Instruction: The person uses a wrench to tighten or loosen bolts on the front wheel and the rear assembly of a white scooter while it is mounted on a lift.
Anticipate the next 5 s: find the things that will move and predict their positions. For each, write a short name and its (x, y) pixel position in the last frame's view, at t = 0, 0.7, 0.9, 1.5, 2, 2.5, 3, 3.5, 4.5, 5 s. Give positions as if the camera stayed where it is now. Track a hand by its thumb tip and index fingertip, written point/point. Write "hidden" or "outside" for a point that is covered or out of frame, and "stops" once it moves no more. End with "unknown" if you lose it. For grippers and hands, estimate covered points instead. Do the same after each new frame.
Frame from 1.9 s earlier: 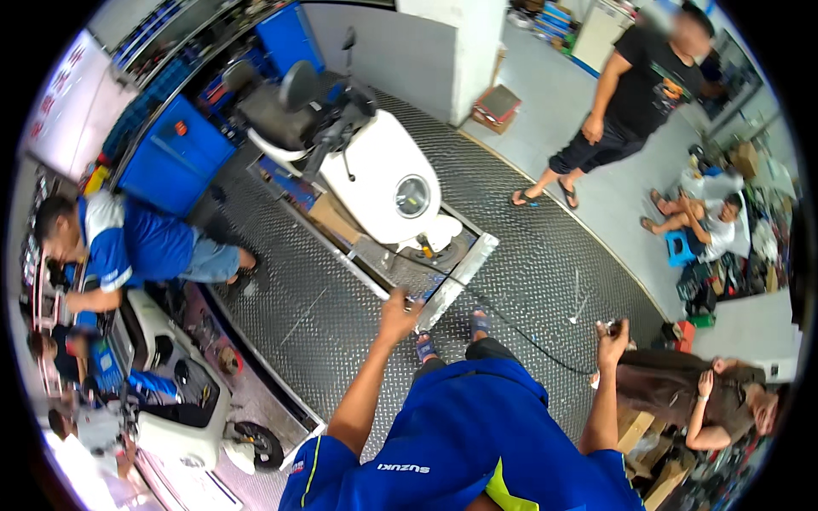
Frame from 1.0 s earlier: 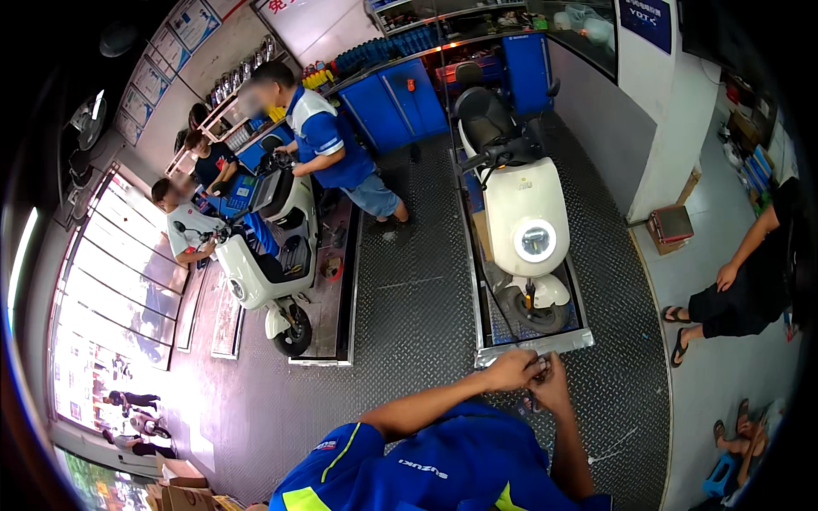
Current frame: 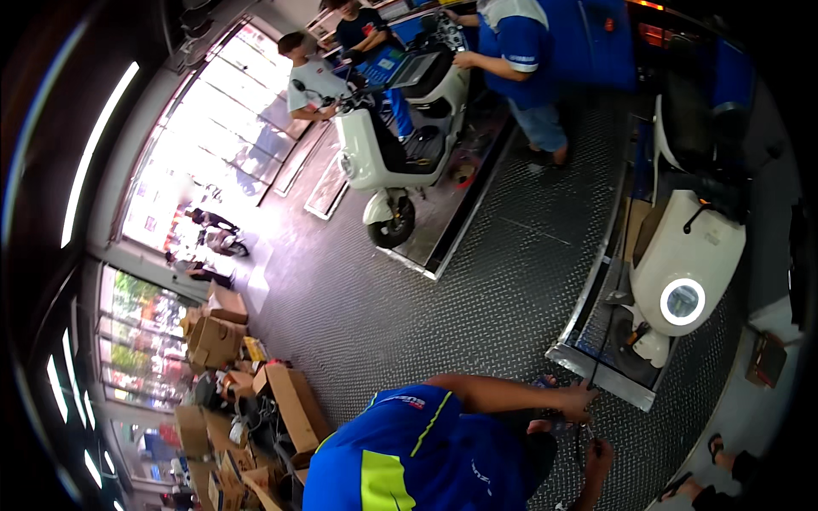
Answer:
yellow-handled tire inflator with black air hose: (591, 441) (622, 409) (622, 400) (626, 389) (631, 383) (631, 380) (633, 383) (633, 381) (628, 370) (633, 380)
left hand: (589, 419)/(594, 396) (598, 384)/(593, 380) (608, 371)/(603, 372) (635, 359)/(635, 364) (636, 359)/(636, 361) (637, 357)/(638, 360) (637, 356)/(638, 359) (637, 356)/(638, 359) (626, 355)/(628, 353) (631, 354)/(630, 357)
right hand: (596, 444)/(595, 443) (621, 401)/(621, 400) (622, 392)/(623, 391) (629, 385)/(625, 386) (632, 381)/(627, 383) (632, 383)/(629, 384) (633, 384)/(631, 384) (633, 381)/(631, 383) (632, 377)/(632, 377) (631, 378)/(633, 375)

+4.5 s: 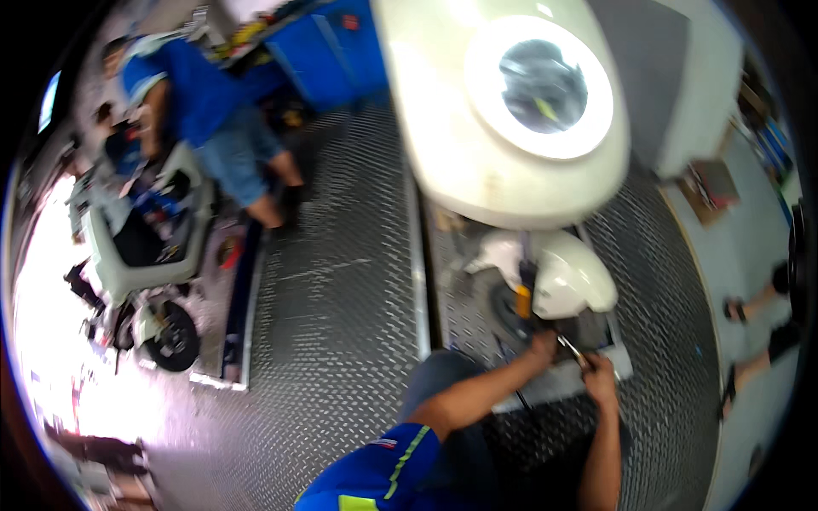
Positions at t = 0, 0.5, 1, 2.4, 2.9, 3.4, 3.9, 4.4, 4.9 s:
yellow-handled tire inflator with black air hose: (583, 362) (601, 369) (596, 367) (593, 369) (592, 370) (593, 368) (594, 367) (599, 366) (601, 364)
left hand: (568, 347)/(568, 343) (574, 338)/(575, 343) (572, 359)/(576, 337) (571, 362)/(575, 335) (571, 359)/(574, 333) (570, 361)/(581, 329) (571, 360)/(581, 335) (577, 364)/(590, 337) (581, 359)/(592, 331)

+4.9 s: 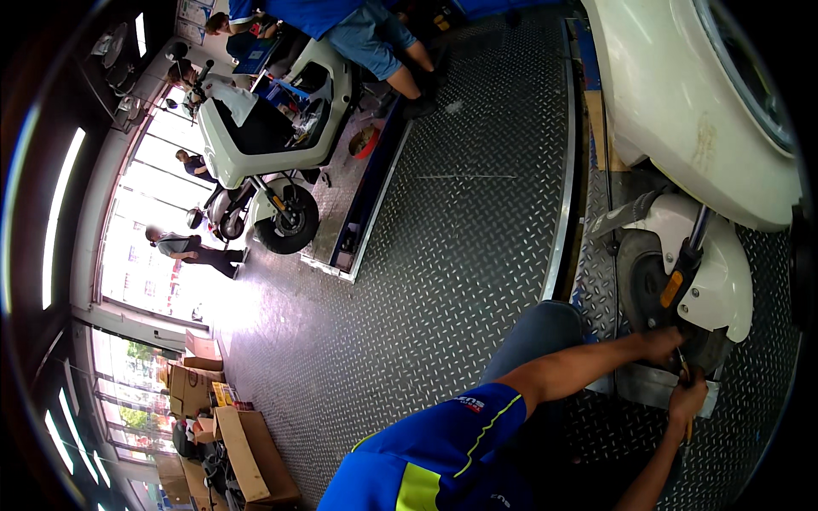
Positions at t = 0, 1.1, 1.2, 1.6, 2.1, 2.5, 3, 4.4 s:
yellow-handled tire inflator with black air hose: (686, 376) (677, 376) (680, 377) (684, 374) (666, 402) (658, 399) stops
left hand: (670, 359)/(692, 332) (658, 354)/(660, 348) (658, 354)/(662, 345) (667, 361)/(692, 331) (666, 360)/(681, 334) (667, 348)/(670, 336) (669, 343)/(665, 338) (677, 341)/(669, 334)
right hand: (686, 373)/(691, 367) (674, 375)/(676, 375) (675, 375)/(677, 374) (681, 376)/(688, 377) (664, 391)/(671, 396) (651, 396)/(658, 396) stops

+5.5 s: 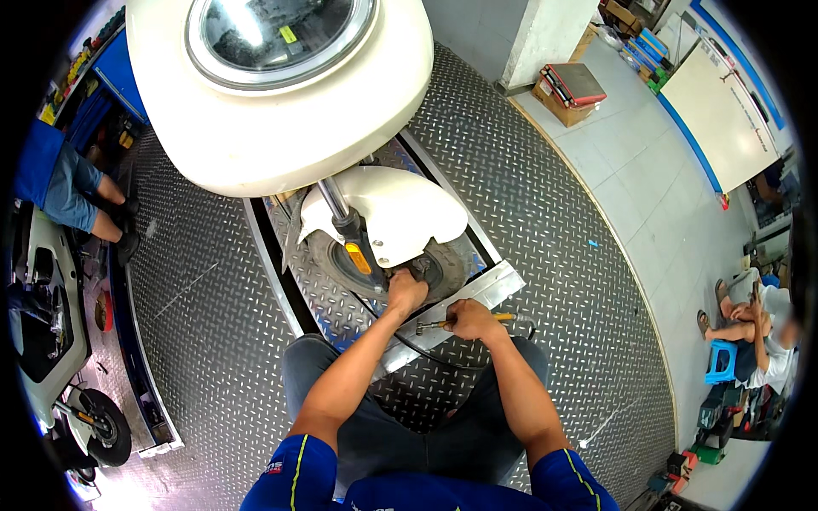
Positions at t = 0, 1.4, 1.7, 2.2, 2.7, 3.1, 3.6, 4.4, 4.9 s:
yellow-handled tire inflator with black air hose: (455, 323) (488, 399) (445, 446) (313, 377) (283, 405) (268, 419) (163, 255) hidden hidden
left hand: (418, 280)/(411, 275) outside outside outside outside outside (81, 375)/(85, 378) (117, 76)/(122, 84) (124, 60)/(125, 64)
right hand: (445, 328)/(451, 322) (451, 408)/(469, 399) (415, 460)/(449, 460) (281, 428)/(326, 398) (247, 459)/(278, 435) (236, 388)/(262, 398) (157, 233)/(156, 257) (160, 162)/(158, 178) (204, 45)/(202, 54)

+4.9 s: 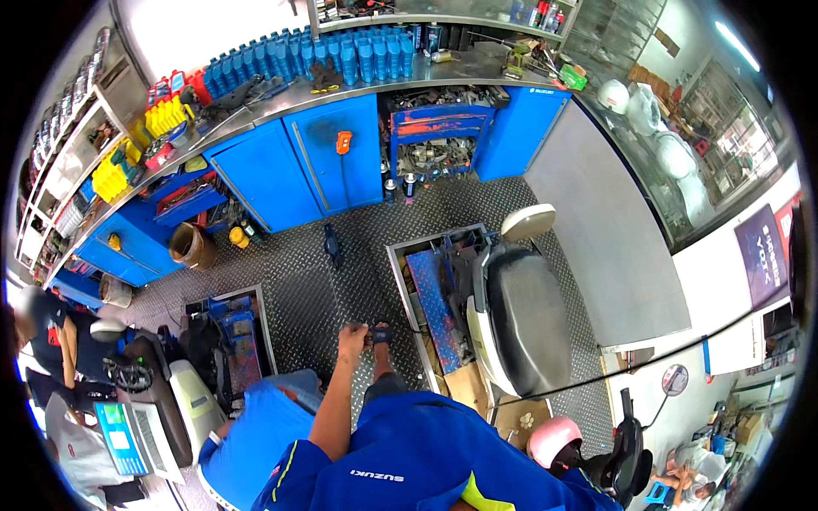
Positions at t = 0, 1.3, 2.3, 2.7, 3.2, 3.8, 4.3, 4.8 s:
yellow-handled tire inflator with black air hose: hidden hidden (456, 218) (477, 216) (515, 185) (527, 184) (505, 216) (487, 247)
left hand: (366, 325)/(367, 329) (443, 149)/(436, 153) (539, 137)/(535, 142) (587, 165)/(585, 169) (615, 230)/(612, 238) (588, 235)/(586, 245) (527, 231)/(524, 244) (488, 256)/(488, 260)
right hand: (513, 418)/(510, 423) (457, 338)/(453, 340) (450, 211)/(448, 211) (480, 203)/(474, 201) (520, 183)/(513, 182) (534, 181)/(527, 183) (507, 217)/(504, 217) (491, 246)/(486, 246)

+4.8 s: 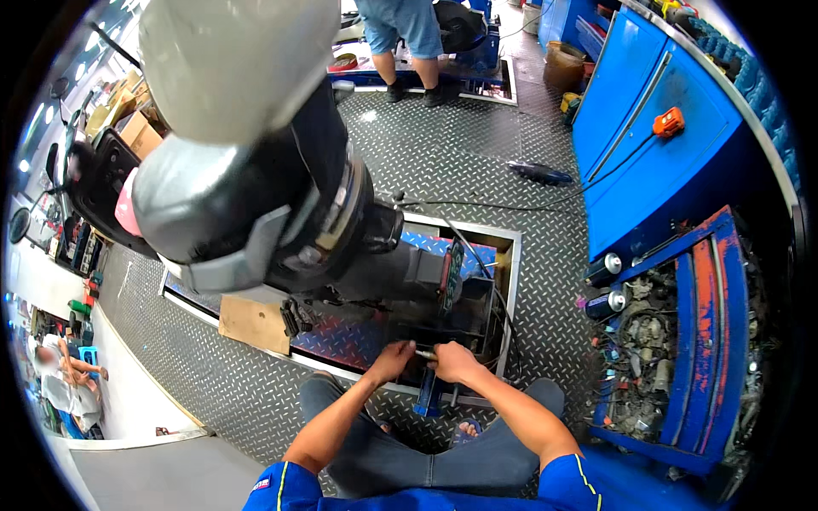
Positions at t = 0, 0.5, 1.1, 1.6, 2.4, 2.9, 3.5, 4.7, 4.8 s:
yellow-handled tire inflator with black air hose: (436, 358) (428, 334) (431, 328) (436, 333) (426, 329) stops
left hand: (417, 342)/(413, 349) (399, 304)/(409, 318) (408, 295)/(417, 300) (419, 294)/(423, 303) (422, 297)/(434, 298) (426, 298)/(440, 294) (422, 301)/(428, 306) stops
right hand: (434, 365)/(441, 359) (429, 342)/(433, 340) (433, 336)/(438, 333) (437, 341)/(442, 341) (427, 338)/(432, 338) (426, 339)/(433, 338) (419, 337)/(426, 337) (424, 340)/(431, 339) (425, 341)/(432, 340)

